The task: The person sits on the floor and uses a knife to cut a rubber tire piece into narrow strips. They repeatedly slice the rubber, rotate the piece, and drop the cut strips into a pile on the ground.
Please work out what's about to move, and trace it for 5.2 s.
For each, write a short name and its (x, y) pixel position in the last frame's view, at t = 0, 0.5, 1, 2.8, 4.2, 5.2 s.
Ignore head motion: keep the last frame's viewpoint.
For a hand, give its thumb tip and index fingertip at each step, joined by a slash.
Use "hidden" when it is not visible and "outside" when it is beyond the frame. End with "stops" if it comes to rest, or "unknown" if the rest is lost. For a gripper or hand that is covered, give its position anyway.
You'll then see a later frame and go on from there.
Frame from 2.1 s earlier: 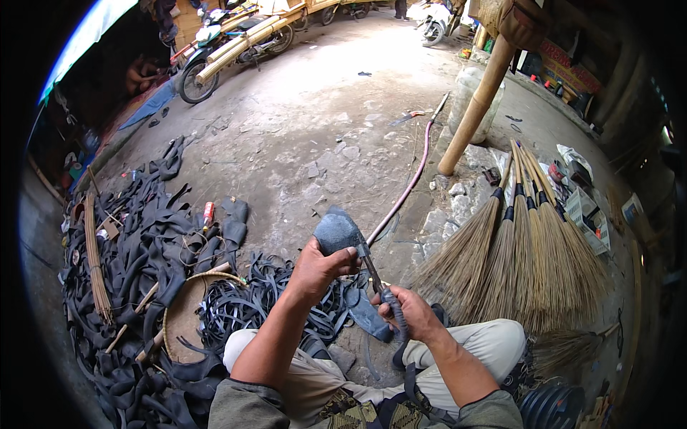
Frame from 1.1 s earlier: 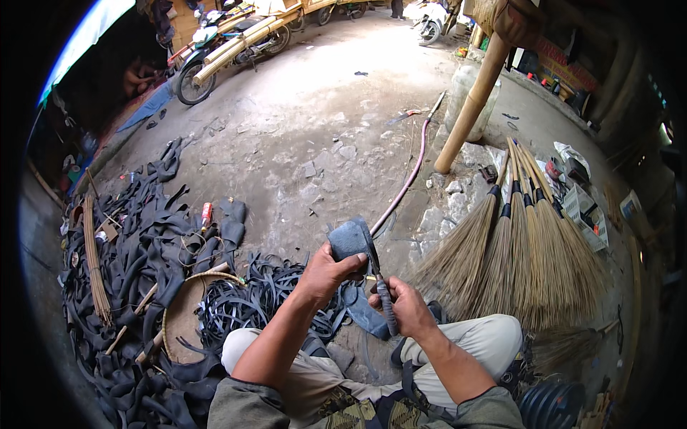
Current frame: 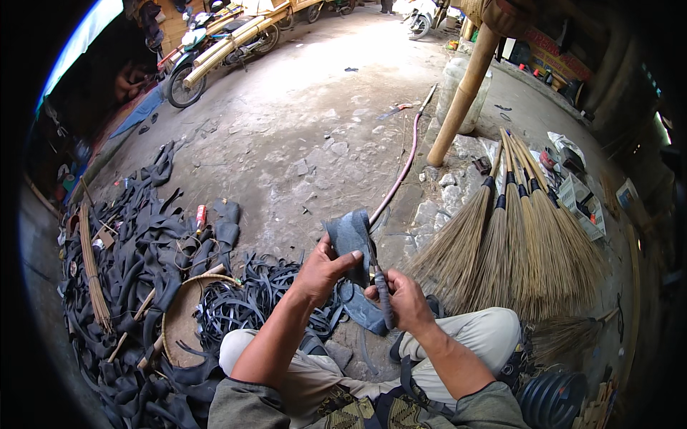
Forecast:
dark grey rubber tire piece: (350, 239) (348, 239) (349, 241) (336, 231) (344, 237) (352, 248)
large scissors with wrapped handles: (379, 276) (378, 276) (377, 274) (366, 283) (366, 278) (373, 271)
left hand: (358, 252)/(351, 231) (355, 248)/(349, 229) (359, 254)/(352, 232) (342, 241)/(332, 217) (354, 257)/(344, 228) (356, 268)/(352, 243)
right hand: (363, 291)/(372, 283) (361, 291)/(372, 284) (359, 291)/(373, 285) (354, 302)/(375, 285) (352, 295)/(381, 275) (361, 285)/(377, 278)

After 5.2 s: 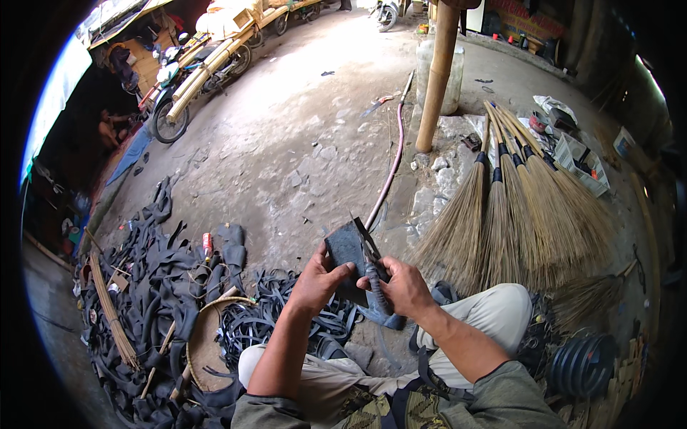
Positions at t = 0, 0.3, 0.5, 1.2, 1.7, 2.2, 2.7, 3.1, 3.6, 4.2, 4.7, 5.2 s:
dark grey rubber tire piece: (347, 249) (345, 257) (337, 251) (368, 263) (303, 231) (313, 233) (324, 237) (331, 241) (337, 244) (342, 241) stops
large scissors with wrapped handles: (371, 268) (376, 258) (368, 274) (423, 239) (374, 276) (373, 288) (373, 279) (374, 279) (374, 277) (376, 276) stops
left hand: (353, 268)/(347, 244) (350, 265)/(345, 244) (342, 256)/(333, 240) (366, 276)/(373, 264) (313, 240)/(299, 222) (327, 244)/(314, 228) (337, 247)/(327, 236) (344, 253)/(335, 239) (352, 256)/(346, 241) (352, 254)/(345, 236) stops
right hand: (361, 283)/(377, 274) (363, 280)/(374, 272) (361, 294)/(371, 277) (413, 239)/(408, 245) (372, 295)/(367, 291) (368, 301)/(367, 299) (374, 298)/(368, 296) (369, 295)/(367, 291) (365, 294)/(370, 289) (365, 292)/(370, 289) (363, 291)/(372, 285) (370, 290)/(377, 286)

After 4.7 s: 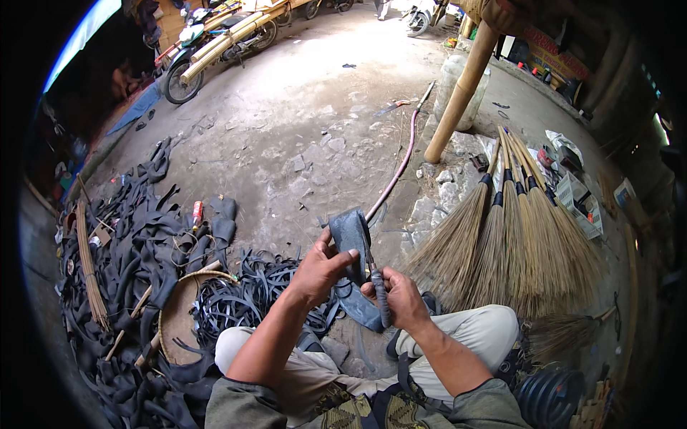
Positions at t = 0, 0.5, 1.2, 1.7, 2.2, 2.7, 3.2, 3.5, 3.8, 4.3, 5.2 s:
dark grey rubber tire piece: (350, 236) (350, 237) (337, 236) (335, 236) (332, 233) (336, 233) (334, 229) (340, 230) (341, 233) (337, 245) (295, 239)
large scissors with wrapped handles: (376, 275) (376, 275) (363, 283) (360, 282) (358, 284) (358, 281) (357, 280) (358, 271) (361, 267) (359, 261) (347, 276)
left hand: (356, 252)/(347, 226) (354, 252)/(348, 227) (341, 239)/(335, 220) (338, 240)/(335, 221) (340, 242)/(333, 219) (339, 242)/(329, 215) (335, 238)/(323, 211) (343, 248)/(333, 219) (344, 240)/(333, 206) (339, 253)/(337, 213) (295, 237)/(289, 213)
right hand: (359, 288)/(367, 284) (365, 288)/(371, 286) (351, 293)/(367, 289) (352, 297)/(363, 285) (349, 299)/(367, 288) (349, 299)/(373, 285) (348, 295)/(373, 280) (349, 288)/(374, 278) (349, 285)/(371, 271) (342, 273)/(362, 264) (306, 202)/(328, 185)

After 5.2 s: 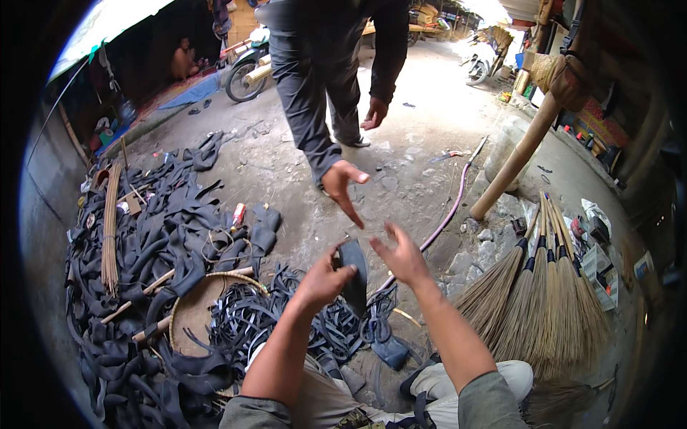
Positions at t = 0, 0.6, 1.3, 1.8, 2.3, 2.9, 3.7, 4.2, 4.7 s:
dark grey rubber tire piece: (353, 271) (338, 255) (318, 264) (357, 249) (385, 245) (279, 236) (296, 263) stops
left hand: (356, 270)/(352, 245) (337, 243)/(329, 229) (317, 259)/(316, 253) (361, 244)/(361, 235) (387, 241)/(389, 231) (286, 233)/(282, 225) (297, 260)/(294, 256) (301, 259)/(299, 253) (299, 259)/(295, 250)
right hand: (373, 240)/(391, 227) (345, 237)/(361, 231) (333, 328)/(334, 323) (398, 239)/(402, 239) (417, 250)/(422, 246) (595, 387)/(588, 396) (606, 409)/(607, 408) (610, 401)/(609, 402) (609, 365)/(604, 371)

